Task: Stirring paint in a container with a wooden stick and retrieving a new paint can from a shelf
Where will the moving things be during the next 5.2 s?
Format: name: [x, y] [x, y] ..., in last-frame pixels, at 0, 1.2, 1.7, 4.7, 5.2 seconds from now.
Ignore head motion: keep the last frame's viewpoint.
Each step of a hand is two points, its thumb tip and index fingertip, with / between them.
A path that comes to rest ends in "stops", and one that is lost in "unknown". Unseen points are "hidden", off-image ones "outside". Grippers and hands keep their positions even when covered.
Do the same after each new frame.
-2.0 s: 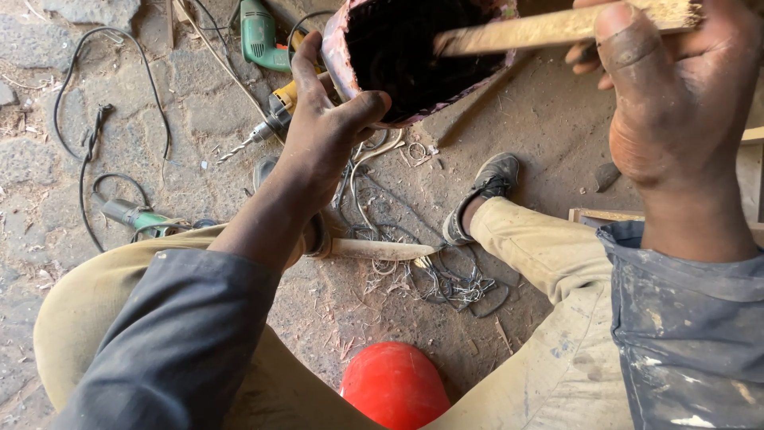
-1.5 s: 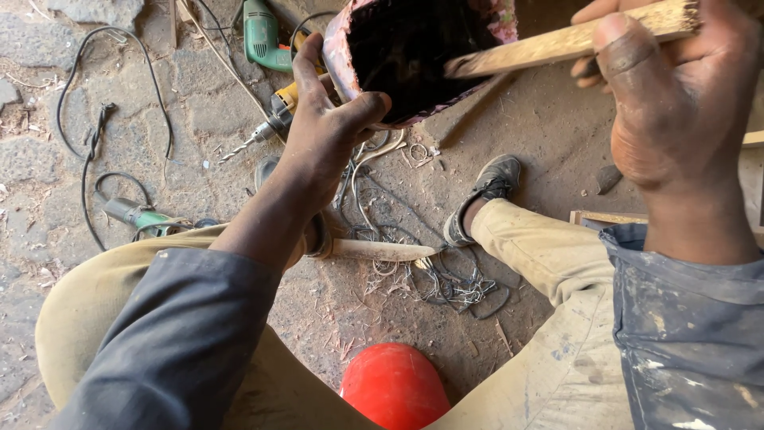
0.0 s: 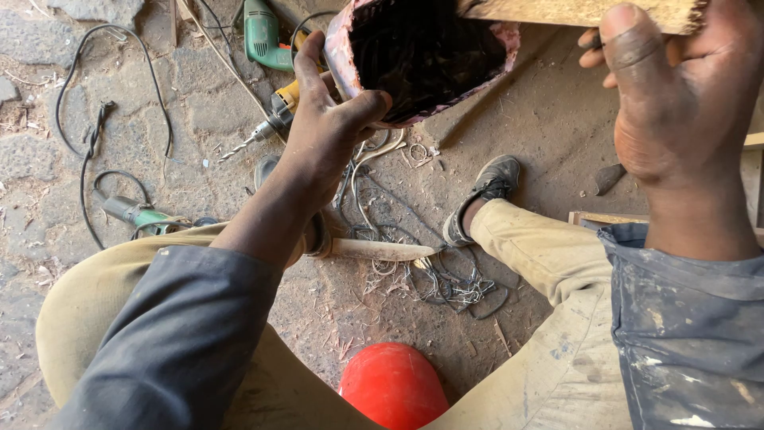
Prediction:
wooden stirring stick: [580, 10] [575, 11] [588, 18] [644, 25] [594, 25]
right hand: [616, 4]/[626, 3] [611, 8]/outside [619, 8]/outside outside/[755, 0] [661, 14]/[636, 8]

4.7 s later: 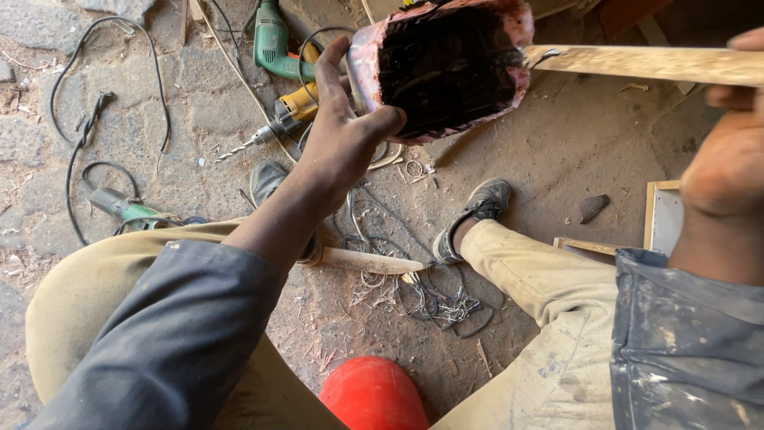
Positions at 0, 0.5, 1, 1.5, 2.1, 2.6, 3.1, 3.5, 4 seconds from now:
pink cut-open plastic paint container: [442, 69] [449, 65] [450, 64] [452, 68] [453, 66] [463, 75] stops
wooden stirring stick: [639, 63] [600, 58] [616, 73] [552, 71] [606, 77] [587, 61] [623, 74] [587, 84] [572, 64]
left hand: [394, 118]/[348, 38] [389, 116]/[356, 47] [387, 115]/[358, 49] [390, 119]/[368, 59] [384, 121]/[369, 60] [394, 124]/[380, 66] [386, 125]/[373, 64] [389, 125]/[378, 65] [390, 125]/[379, 62]
right hand: outside/[736, 51] [662, 53]/[637, 47] [680, 50]/[658, 55] [616, 54]/[590, 53] [667, 39]/[653, 49] [655, 38]/[623, 43] [688, 45]/[656, 61] [650, 54]/[629, 62] [643, 41]/[609, 50]

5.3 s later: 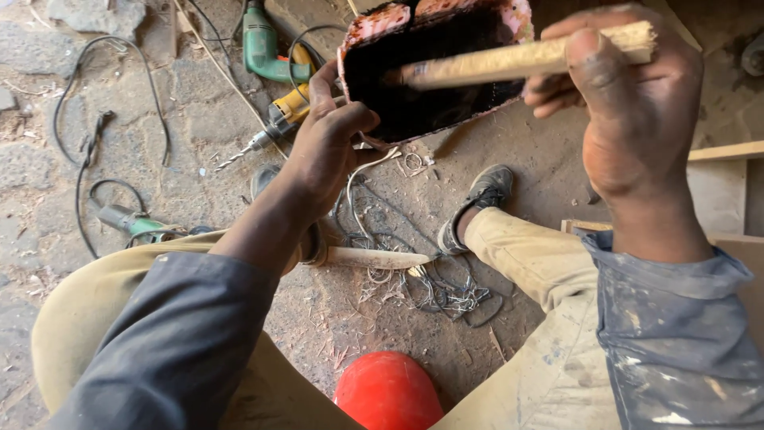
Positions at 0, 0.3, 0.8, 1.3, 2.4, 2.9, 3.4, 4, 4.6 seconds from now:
pink cut-open plastic paint container: [434, 68] [432, 68] [427, 66] [422, 61] [418, 60] [412, 56] [408, 56] [408, 55] [410, 65]
wooden stirring stick: [523, 61] [531, 69] [593, 33] [570, 56] [549, 58] [585, 39] [582, 37] [603, 19] [566, 50]
left hand: [369, 124]/[355, 61] [367, 125]/[353, 64] [362, 121]/[347, 58] [368, 122]/[328, 43] [370, 118]/[321, 45] [369, 115]/[316, 44] [366, 112]/[314, 45] [363, 114]/[318, 50] [376, 114]/[328, 61]
right hand: [576, 35]/[552, 38] [580, 35]/[556, 46] [645, 7]/outside [621, 22]/[603, 37] [591, 27]/[578, 36] [629, 5]/[617, 19] [621, 15]/[612, 20] [729, 11]/[669, 1] [615, 22]/[599, 30]

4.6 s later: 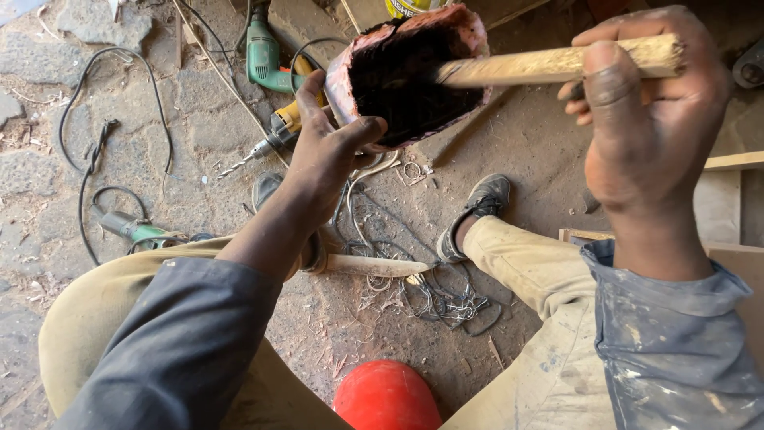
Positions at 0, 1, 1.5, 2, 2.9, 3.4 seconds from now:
pink cut-open plastic paint container: [409, 78] [431, 104] [427, 96] [429, 99] [516, 102] [737, 254]
wooden stirring stick: [556, 66] [577, 71] [577, 87] [578, 56] outside outside
left hand: [376, 125]/[330, 74] [374, 136]/[358, 83] [370, 131]/[351, 77] [371, 135]/[355, 81] [450, 138]/[473, 112] [649, 283]/[629, 290]
right hand: [601, 41]/[587, 48] [633, 44]/[608, 55] [630, 48]/[602, 66] [635, 50]/[621, 40] outside outside

